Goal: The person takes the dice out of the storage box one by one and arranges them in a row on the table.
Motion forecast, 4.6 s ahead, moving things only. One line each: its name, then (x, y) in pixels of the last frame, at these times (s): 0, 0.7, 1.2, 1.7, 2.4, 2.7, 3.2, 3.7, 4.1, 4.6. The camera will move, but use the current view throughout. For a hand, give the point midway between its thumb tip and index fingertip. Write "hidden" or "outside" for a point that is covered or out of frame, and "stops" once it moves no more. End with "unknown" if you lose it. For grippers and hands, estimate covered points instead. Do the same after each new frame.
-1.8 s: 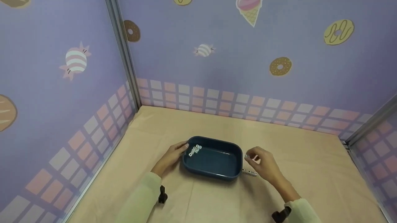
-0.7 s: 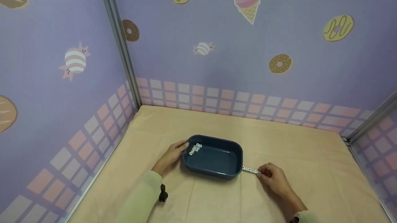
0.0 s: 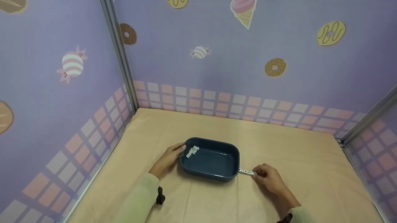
small white die: (194, 152) (194, 152) (194, 152) (194, 152) (194, 154) (193, 155) (196, 157) (199, 151) (240, 158) (261, 171)
right hand: (250, 172) (250, 171) (239, 149) (200, 144) (191, 152) (191, 152) (193, 154) (197, 149) (236, 155) (258, 169)

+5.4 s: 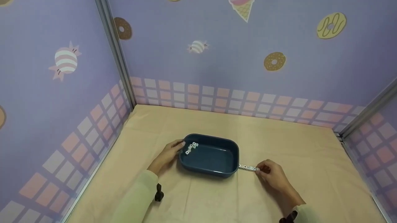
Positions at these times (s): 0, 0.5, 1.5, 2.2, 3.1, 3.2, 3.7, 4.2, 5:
small white die: (187, 152) (187, 152) (187, 152) hidden (188, 156) (189, 155) (212, 146) (260, 160) (261, 170)
right hand: (254, 168) (253, 168) (199, 145) (184, 152) (186, 153) (186, 151) (210, 143) (256, 158) (258, 168)

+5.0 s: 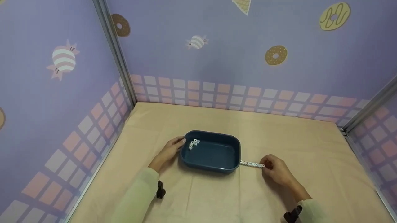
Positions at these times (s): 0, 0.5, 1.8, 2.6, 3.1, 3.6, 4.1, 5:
right hand: (260, 163) (259, 164) (258, 161) (212, 130) (192, 134) (188, 145) stops

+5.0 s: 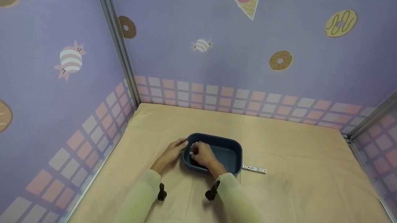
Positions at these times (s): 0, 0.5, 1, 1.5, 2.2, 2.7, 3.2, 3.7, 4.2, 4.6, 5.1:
small white die: (192, 153) (205, 148) (259, 158) (270, 172) stops
right hand: (189, 150) (203, 146) (255, 156) (267, 170) (265, 170) (262, 169) (260, 162) (222, 143) (200, 137) (198, 139) (197, 143)

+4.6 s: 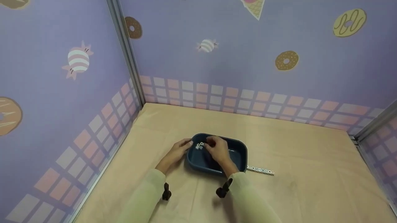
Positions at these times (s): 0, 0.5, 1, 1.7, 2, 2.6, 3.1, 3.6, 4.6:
small white die: (205, 144) (205, 145) (205, 149) (225, 155) (260, 159) (278, 173) stops
right hand: (203, 139) (202, 143) (203, 147) (222, 153) (256, 157) (276, 171) stops

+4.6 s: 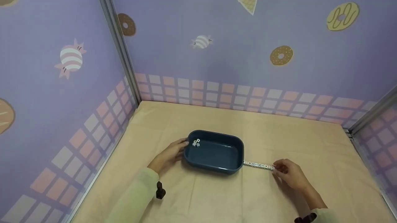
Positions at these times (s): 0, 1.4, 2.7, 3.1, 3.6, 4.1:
right hand: (271, 165) (268, 165) (210, 140) (198, 136) (196, 143) (196, 144)

